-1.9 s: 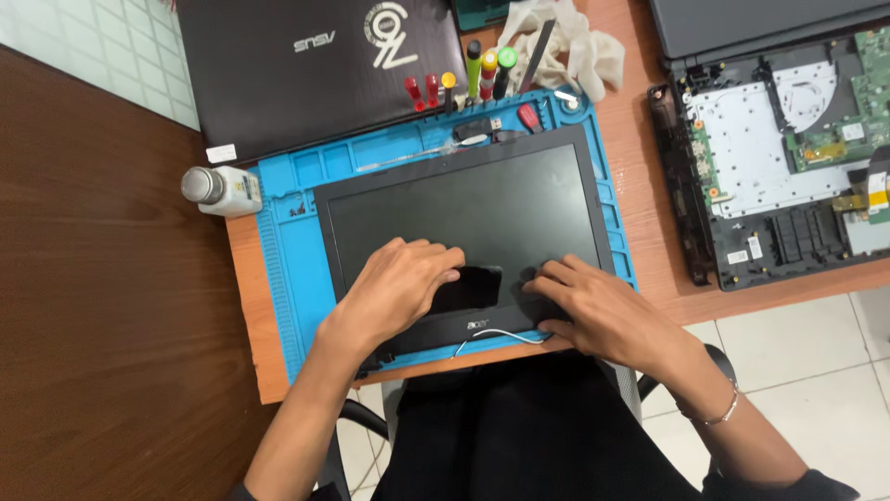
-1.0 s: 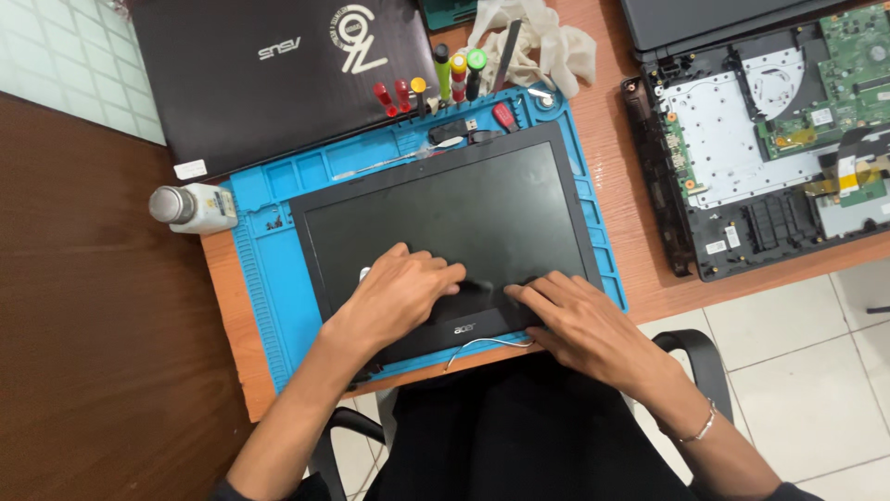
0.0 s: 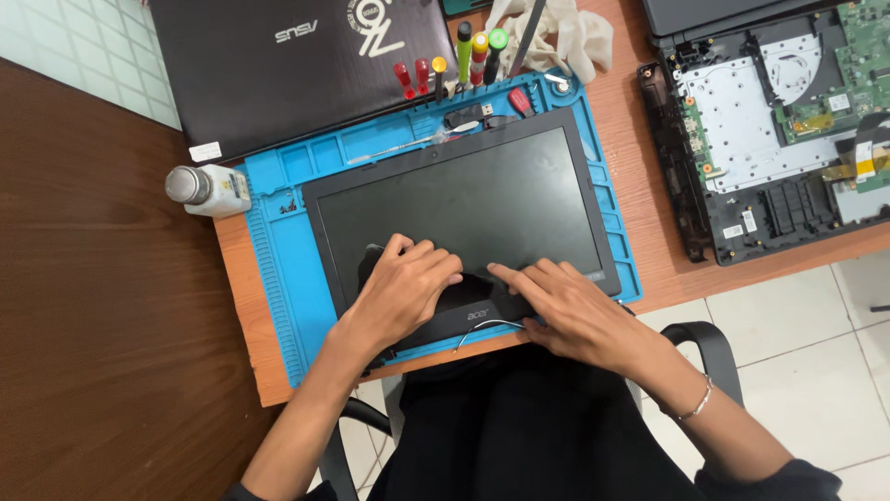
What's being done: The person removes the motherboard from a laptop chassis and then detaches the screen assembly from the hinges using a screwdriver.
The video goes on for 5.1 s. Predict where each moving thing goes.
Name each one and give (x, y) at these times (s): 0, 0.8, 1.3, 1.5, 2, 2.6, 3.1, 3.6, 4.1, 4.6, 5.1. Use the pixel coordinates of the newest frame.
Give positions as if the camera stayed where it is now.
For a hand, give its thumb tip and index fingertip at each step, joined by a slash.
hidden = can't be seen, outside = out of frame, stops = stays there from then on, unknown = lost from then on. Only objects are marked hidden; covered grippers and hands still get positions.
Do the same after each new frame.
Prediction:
flat black phone-shaped pry sheet: (456, 287) (457, 287) (411, 273) (329, 277) (306, 288) (338, 140) (363, 113) (364, 134) (381, 125) stops
left hand: (458, 278)/(452, 277) (473, 276)/(464, 278) (406, 256)/(403, 256) (310, 261)/(312, 254) (267, 270)/(265, 264) (316, 115)/(325, 107) (355, 69)/(356, 72) (366, 101)/(361, 98) (386, 106)/(382, 105) (392, 115)/(378, 92) (491, 336)/(477, 301)
right hand: (530, 330)/(494, 262) (528, 333)/(492, 247) (519, 337)/(496, 281) (511, 341)/(504, 299) (517, 352)/(518, 299) (518, 350)/(516, 296) (527, 344)/(521, 302) (524, 342)/(519, 299) (524, 339)/(523, 299) (528, 336)/(525, 298) (532, 338)/(532, 293)

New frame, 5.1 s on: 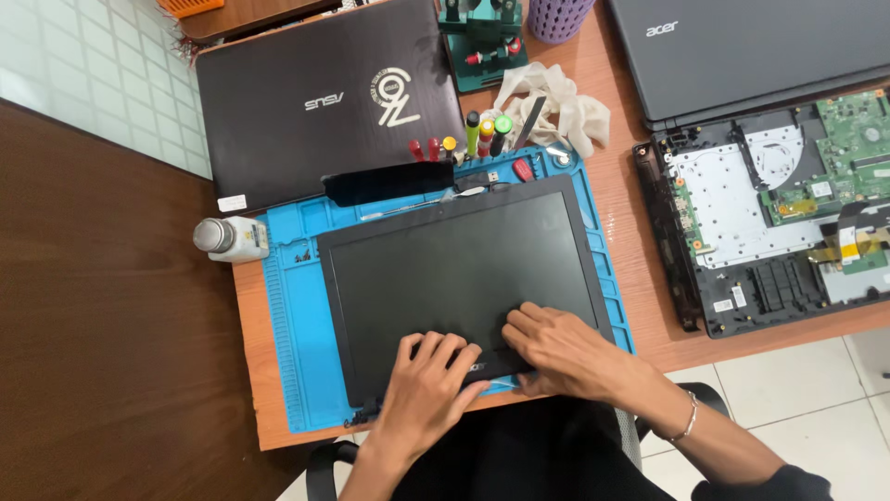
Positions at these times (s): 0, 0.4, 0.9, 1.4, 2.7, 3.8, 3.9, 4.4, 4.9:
left hand: (485, 384)/(473, 348) (484, 379)/(473, 354) (481, 376)/(469, 356) (482, 370)/(465, 349) (444, 392)/(426, 356) (423, 392)/(407, 361) (418, 395)/(401, 362) (421, 397)/(399, 372) (421, 395)/(396, 373)
right hand: (525, 387)/(526, 343) (524, 383)/(527, 348) (522, 383)/(522, 347) (518, 372)/(528, 335) (483, 376)/(480, 347) (452, 382)/(463, 353) (453, 382)/(464, 353) (452, 390)/(459, 355) (460, 384)/(470, 354)

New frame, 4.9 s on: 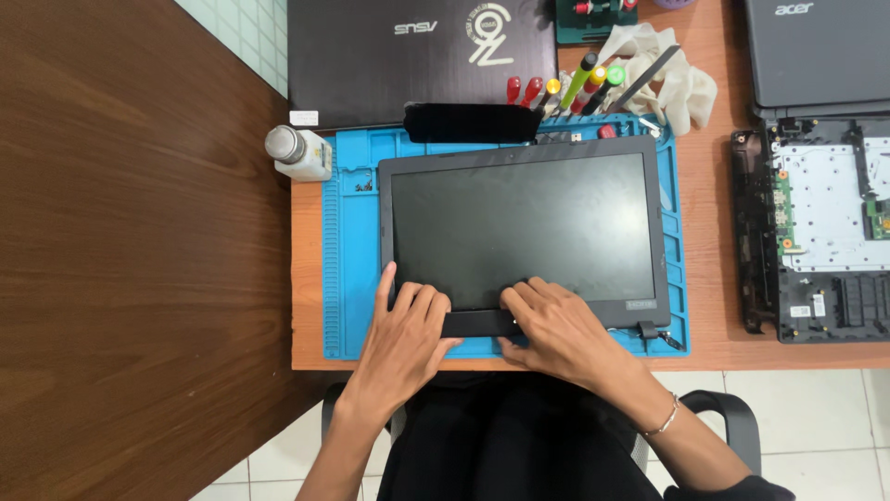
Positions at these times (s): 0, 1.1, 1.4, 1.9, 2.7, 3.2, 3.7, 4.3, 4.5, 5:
black Acer screen bezel: (519, 320) (530, 318) (528, 320) (538, 321) (542, 319) (551, 320) (549, 318) (530, 320) stops
laptop LCD screen assembly: (521, 235) (535, 232) (530, 234) (541, 235) (548, 231) (561, 235) (557, 234) (566, 220) stops
left hand: (459, 342)/(440, 315) (455, 340)/(450, 307) (527, 346)/(518, 306) (556, 340)/(540, 303) (560, 338)/(541, 302) (560, 341)/(539, 303) (567, 342)/(554, 304) (596, 296)/(570, 270) (602, 217)/(606, 188) (651, 187)/(673, 127)
right hand: (502, 339)/(518, 311) (591, 339)/(589, 308) (585, 339)/(586, 310) (598, 339)/(594, 314) (624, 341)/(624, 302) (659, 234)/(683, 199) (656, 187)/(682, 149) (655, 188)/(682, 179) (657, 188)/(681, 194) (674, 182)/(673, 194)

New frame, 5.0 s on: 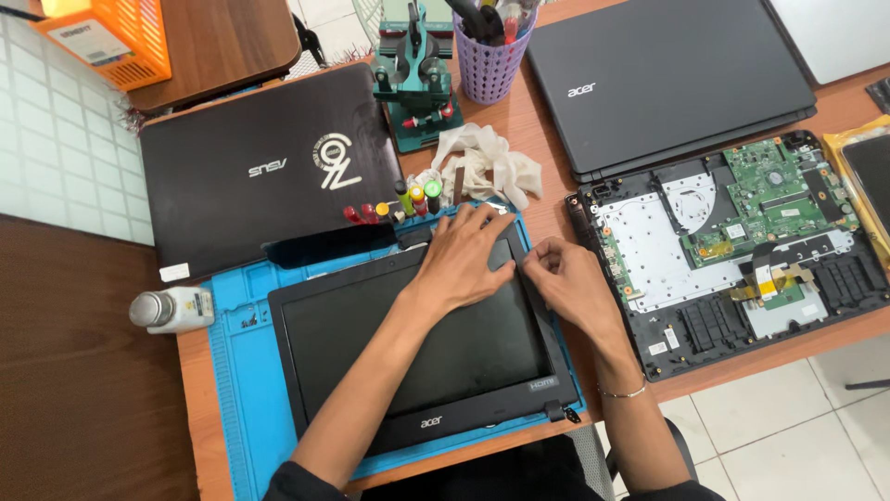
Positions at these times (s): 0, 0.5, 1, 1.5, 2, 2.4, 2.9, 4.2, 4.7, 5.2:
black Acer screen bezel: (431, 422) (428, 424) (430, 422) (435, 428) (437, 431) (441, 431) stops
left hand: (508, 269)/(508, 215) (506, 267)/(506, 215) (465, 258)/(459, 234) (451, 264)/(444, 248) (462, 267)/(448, 251) (423, 284)/(418, 260) (430, 278)/(428, 260) (382, 298)/(372, 275) (350, 305)/(336, 285) (350, 302)/(329, 285)
right hand: (526, 258)/(532, 266) (534, 255)/(530, 272) (520, 245)/(523, 254) (510, 262)/(523, 262) (506, 247)/(522, 259) (518, 239)/(519, 259) (520, 237)/(517, 253) (526, 230)/(513, 246) stops

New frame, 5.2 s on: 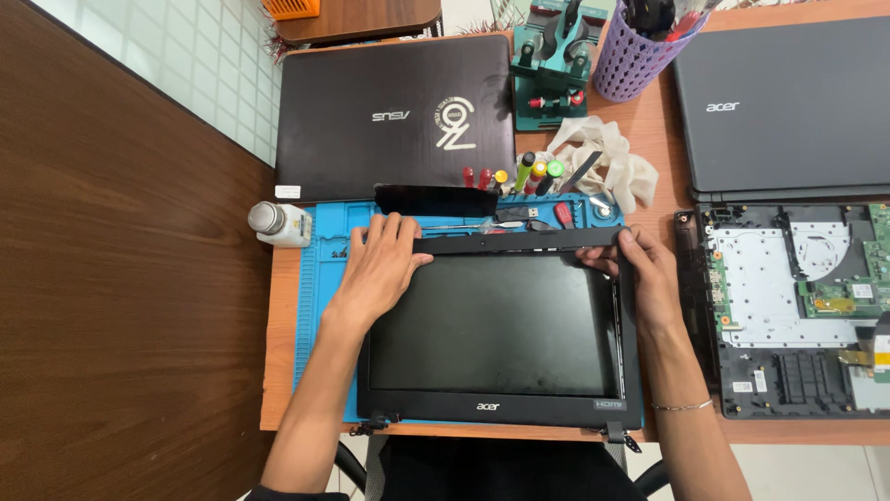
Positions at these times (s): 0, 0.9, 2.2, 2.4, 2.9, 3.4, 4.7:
black Acer screen bezel: (488, 406) (485, 390) (483, 409) (492, 410) (534, 417) (691, 420) (836, 397)
left hand: (430, 257)/(415, 235) (366, 253)/(352, 231) (345, 315)/(341, 321) (351, 316)/(348, 322) (379, 315)/(378, 308) (541, 295)/(537, 291) (691, 280)/(679, 278)
right hand: (627, 228)/(609, 246) (634, 228)/(624, 248) (640, 313)/(647, 272) (653, 313)/(661, 300) (716, 350)/(729, 303) outside outside

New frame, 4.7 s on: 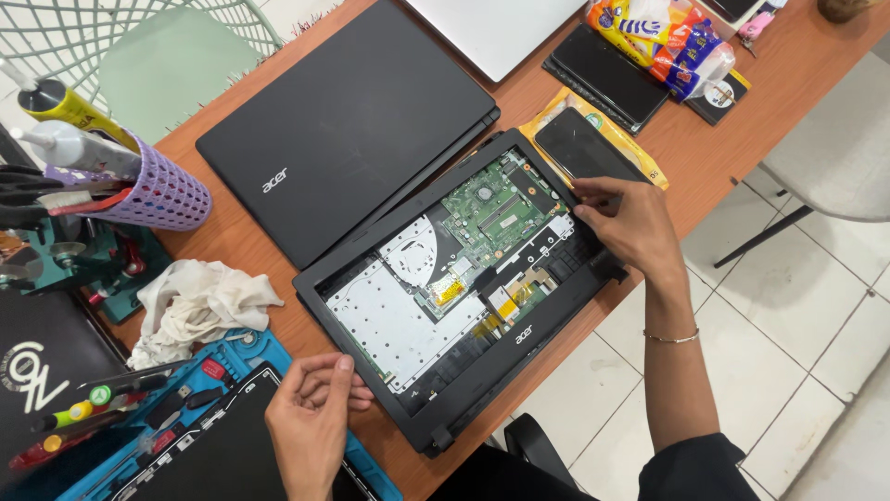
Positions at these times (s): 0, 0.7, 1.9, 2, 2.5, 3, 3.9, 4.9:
black Acer screen bezel: (524, 335) (526, 330) (529, 329) (535, 318) stops
laptop LCD screen assembly: (236, 463) (236, 463) (236, 463) (236, 463) (236, 463) (236, 463) (236, 463) outside
left hand: (347, 362)/(345, 359) (351, 361)/(352, 358) (353, 369)/(351, 366) (346, 374)/(346, 371) outside outside outside outside
right hand: (579, 210)/(576, 180) (581, 209)/(580, 181) (573, 214)/(577, 183) (571, 217)/(579, 186) (452, 310)/(445, 270) (294, 498)/(289, 442) (314, 442)/(310, 414) (295, 428)/(291, 405)

